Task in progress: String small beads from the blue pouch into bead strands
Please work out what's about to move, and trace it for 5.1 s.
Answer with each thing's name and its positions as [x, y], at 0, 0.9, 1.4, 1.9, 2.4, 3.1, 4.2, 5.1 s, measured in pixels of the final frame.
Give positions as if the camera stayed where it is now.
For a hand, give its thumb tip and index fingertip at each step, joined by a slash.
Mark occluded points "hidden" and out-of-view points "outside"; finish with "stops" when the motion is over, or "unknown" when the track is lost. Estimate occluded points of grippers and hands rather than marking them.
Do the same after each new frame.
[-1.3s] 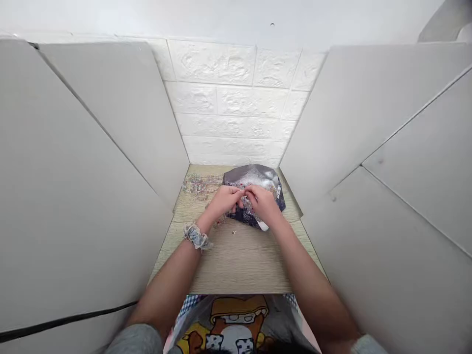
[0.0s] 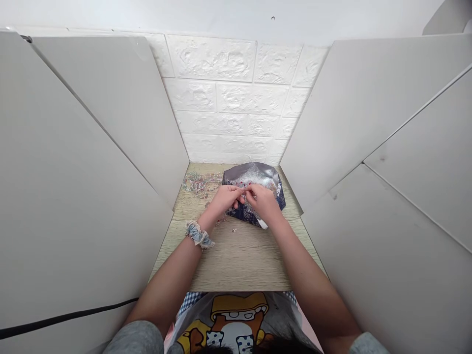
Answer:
right hand: [247, 192]/[244, 195] [249, 191]/[245, 193] [252, 186]/[254, 180] [252, 184]/[253, 181] [250, 185]/[253, 181] [250, 187]/[253, 182] [248, 190]/[244, 190] [253, 197]/[250, 199]

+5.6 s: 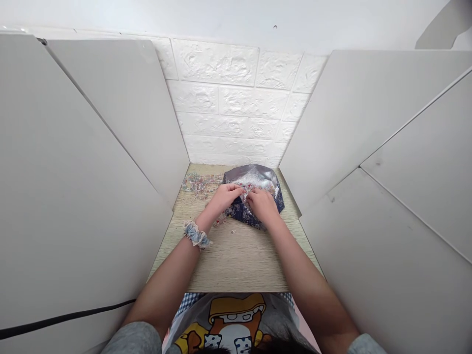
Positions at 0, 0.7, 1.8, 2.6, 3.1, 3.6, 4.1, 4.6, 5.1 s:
left hand: [246, 189]/[244, 196] [246, 190]/[247, 196] [246, 190]/[244, 196] [246, 190]/[244, 197] [247, 189]/[245, 197] [249, 189]/[244, 201] [243, 186]/[248, 195] [245, 188]/[243, 195] [234, 183]/[232, 187]
right hand: [249, 198]/[246, 201] [248, 188]/[246, 187] [249, 188]/[248, 188] [248, 186]/[247, 188] [247, 188]/[247, 189] [249, 190]/[251, 193] [248, 190]/[248, 194] [255, 186]/[251, 191] [253, 197]/[250, 199]

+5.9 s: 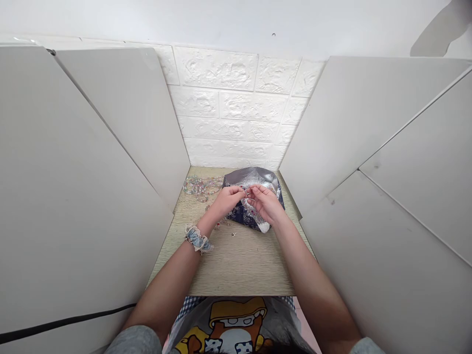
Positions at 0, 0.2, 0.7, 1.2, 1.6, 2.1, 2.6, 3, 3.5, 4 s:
thread strung with small colorful beads: [221, 223] [221, 223] [223, 223] [222, 222] [222, 222] [221, 222] [220, 222] [219, 220] [216, 214] [217, 214]
left hand: [246, 193]/[246, 200] [247, 193]/[248, 200] [246, 194]/[241, 202] [246, 193]/[243, 201] [244, 194]/[243, 201] [247, 192]/[246, 203] [246, 194]/[247, 198] [244, 193]/[239, 197] [202, 171]/[207, 171] [201, 166]/[211, 158]
right hand: [253, 188]/[252, 189] [253, 189]/[251, 188] [250, 191]/[248, 191] [250, 191]/[248, 191] [249, 191]/[248, 192] [247, 194]/[247, 197] [248, 195]/[247, 195] [269, 181]/[269, 182] [297, 180]/[295, 183] [292, 179]/[291, 182]

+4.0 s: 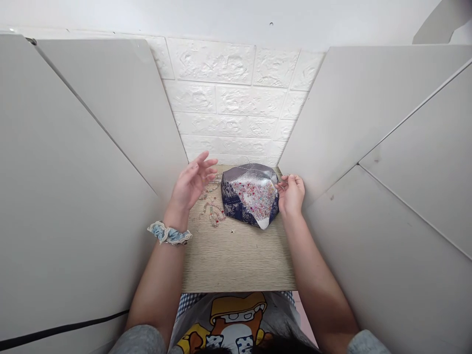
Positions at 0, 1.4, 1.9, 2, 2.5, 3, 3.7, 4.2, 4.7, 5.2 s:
thread strung with small colorful beads: [215, 211] [213, 210] [213, 210] [214, 210] [209, 210] [212, 216] [216, 221] stops
left hand: [198, 163]/[208, 154] [226, 176]/[229, 181] [217, 170]/[220, 170] [214, 168]/[219, 169] [210, 171]/[216, 178] [228, 189]/[236, 180] [249, 192]/[248, 200] [242, 189]/[243, 195] [240, 188]/[238, 194] [245, 188]/[245, 194]

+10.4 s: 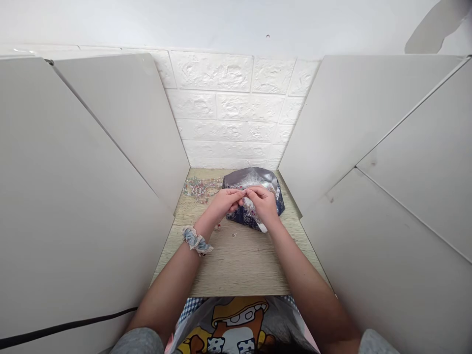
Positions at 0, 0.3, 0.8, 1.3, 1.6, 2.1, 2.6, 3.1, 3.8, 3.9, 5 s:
left hand: [247, 191]/[244, 202] [249, 195]/[252, 197] [243, 189]/[245, 194] [241, 188]/[244, 193] [240, 191]/[239, 196] [239, 192]/[239, 197] [245, 191]/[246, 197] [245, 194]/[245, 200] [245, 192]/[245, 201] [245, 193]/[244, 201] [245, 194]/[240, 204]
right hand: [248, 192]/[244, 193] [250, 191]/[246, 190] [259, 186]/[253, 186] [257, 196]/[254, 199] [257, 196]/[253, 199] [249, 193]/[248, 193] [246, 193]/[246, 191] [246, 194]/[246, 192] [245, 195]/[246, 193] [245, 195]/[246, 192] [243, 198]/[245, 199]

